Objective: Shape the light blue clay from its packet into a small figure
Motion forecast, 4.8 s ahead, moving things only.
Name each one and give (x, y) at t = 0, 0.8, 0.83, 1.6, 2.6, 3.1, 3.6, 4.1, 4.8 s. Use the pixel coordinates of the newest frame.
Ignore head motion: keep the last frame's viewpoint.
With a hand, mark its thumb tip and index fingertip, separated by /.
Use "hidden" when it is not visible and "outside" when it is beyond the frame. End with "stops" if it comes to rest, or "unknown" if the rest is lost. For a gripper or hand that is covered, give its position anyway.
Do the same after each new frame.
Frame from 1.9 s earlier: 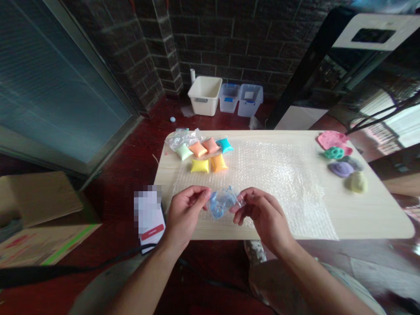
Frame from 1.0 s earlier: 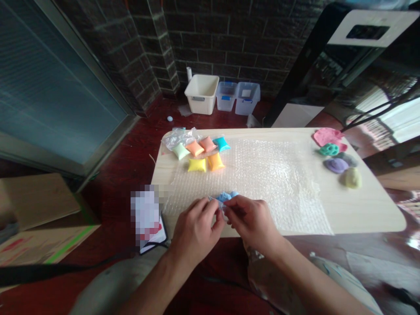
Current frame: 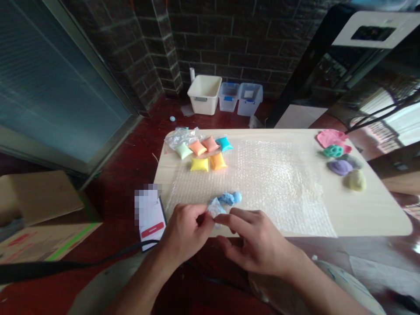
clear plastic packet with light blue clay bits: (216, 208) (237, 220) (240, 222) (226, 203) (212, 206) (203, 208) (199, 210) (201, 205) (202, 205)
left hand: (210, 212)/(200, 229) (219, 209)/(221, 215) (224, 213)/(223, 220) (216, 197)/(212, 210) (201, 197)/(202, 209) (193, 194)/(196, 207) (190, 197)/(196, 199) (191, 191)/(197, 195) (192, 192)/(196, 196)
right hand: (226, 235)/(218, 225) (253, 240)/(254, 238) (256, 241)/(257, 239) (220, 226)/(224, 216) (207, 207)/(203, 208) (203, 210)/(193, 208) (202, 211)/(194, 213) (205, 215)/(200, 198) (206, 209)/(198, 198)

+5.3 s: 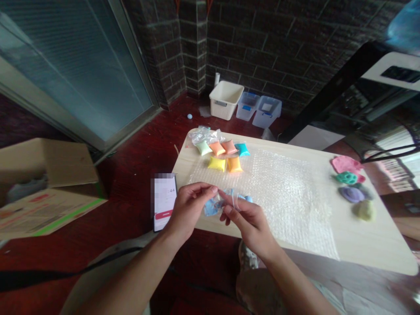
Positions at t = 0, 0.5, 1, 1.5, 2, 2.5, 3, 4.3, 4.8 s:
clear plastic packet with light blue clay bits: (219, 203) (222, 205) (225, 200) (233, 196) (233, 202) (231, 200) (233, 200) (229, 203) (230, 205)
left hand: (219, 188)/(219, 191) (218, 191)/(219, 197) (217, 186)/(219, 190) (226, 196)/(222, 201) (227, 202)/(221, 202) (226, 198)/(217, 200) (226, 198)/(216, 204) (222, 193)/(218, 198) (221, 196)/(221, 203)
right hand: (226, 207)/(216, 192) (228, 205)/(215, 205) (232, 200)/(223, 192) (233, 200)/(230, 199) (231, 207)/(228, 206) (234, 202)/(227, 203) (229, 209)/(226, 217) (228, 214)/(216, 214) (232, 218)/(214, 207)

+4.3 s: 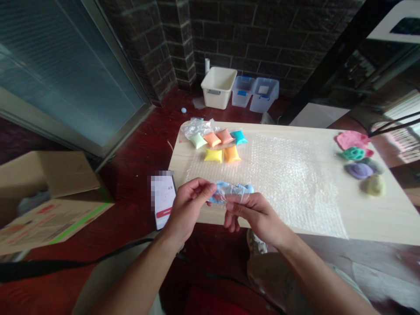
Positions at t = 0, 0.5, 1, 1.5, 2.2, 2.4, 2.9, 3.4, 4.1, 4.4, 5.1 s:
clear plastic packet with light blue clay bits: (226, 194) (228, 197) (229, 195) (230, 195) (225, 199) (223, 199) (224, 197) (216, 199) (231, 196) (232, 197) (230, 204)
left hand: (217, 185)/(215, 191) (218, 188)/(218, 196) (216, 187)/(216, 195) (213, 186)/(213, 197) (215, 186)/(217, 194) (213, 185)/(215, 194) (213, 185)/(214, 197) (213, 185)/(210, 196) (217, 187)/(221, 192) (215, 185)/(221, 191) (220, 190)/(224, 198)
right hand: (226, 206)/(214, 207) (230, 210)/(212, 200) (229, 206)/(213, 204) (223, 206)/(212, 198) (229, 208)/(216, 189) (227, 208)/(215, 187) (227, 209)/(213, 204) (228, 211)/(216, 197) (229, 211)/(222, 204) (227, 218)/(220, 201) (223, 226)/(221, 217)

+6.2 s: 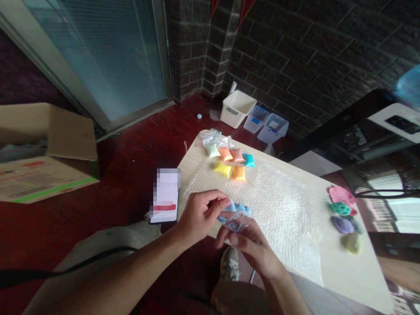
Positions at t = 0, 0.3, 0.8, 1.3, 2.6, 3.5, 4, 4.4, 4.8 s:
clear plastic packet with light blue clay bits: (232, 218) (231, 221) (233, 222) (230, 212) (232, 209) (231, 213) (232, 213) stops
left hand: (230, 199)/(229, 209) (231, 203)/(230, 212) (229, 204)/(226, 214) (221, 189)/(216, 203) (219, 190)/(214, 202) (231, 203)/(223, 215) (229, 201)/(223, 214) (234, 204)/(226, 217) (233, 204)/(225, 217)
right hand: (229, 239)/(218, 218) (226, 240)/(218, 226) (226, 243)/(220, 231) (231, 231)/(222, 217) (224, 229)/(223, 218) (226, 231)/(218, 218) (237, 220)/(224, 214) (236, 223)/(227, 217) (236, 225)/(228, 221)

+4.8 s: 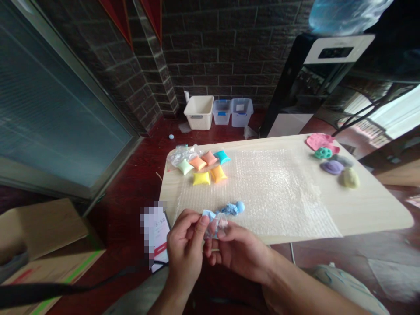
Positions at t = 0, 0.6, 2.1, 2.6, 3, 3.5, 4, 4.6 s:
left hand: (208, 216)/(208, 231) (199, 212)/(201, 230) (199, 211)/(203, 226) (203, 212)/(204, 226) (205, 212)/(206, 227) (202, 210)/(203, 229) (201, 215)/(202, 230) (202, 219)/(203, 232)
right hand: (216, 237)/(211, 235) (211, 251)/(197, 231) (214, 254)/(202, 238) (215, 247)/(207, 238) (209, 239)/(207, 235) (219, 236)/(211, 237) (214, 246)/(214, 246) (209, 247)/(207, 243)

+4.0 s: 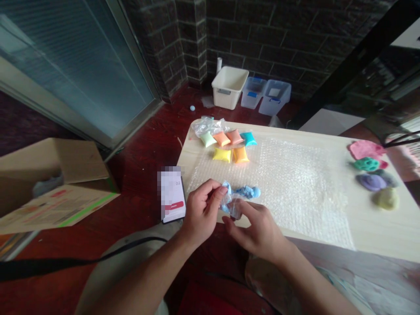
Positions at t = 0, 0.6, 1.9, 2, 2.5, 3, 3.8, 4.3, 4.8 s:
left hand: (224, 187)/(221, 201) (224, 191)/(223, 203) (223, 187)/(220, 200) (224, 188)/(221, 202) (222, 183)/(219, 198) (227, 188)/(219, 206) (224, 189)/(217, 208) (217, 184)/(210, 204) (220, 191)/(213, 210)
right hand: (229, 218)/(229, 218) (226, 218)/(224, 213) (222, 227)/(220, 222) (220, 227)/(220, 223) (221, 227)/(218, 208) (239, 206)/(234, 221) (234, 220)/(229, 217) (234, 213)/(222, 204) (235, 215)/(229, 217)

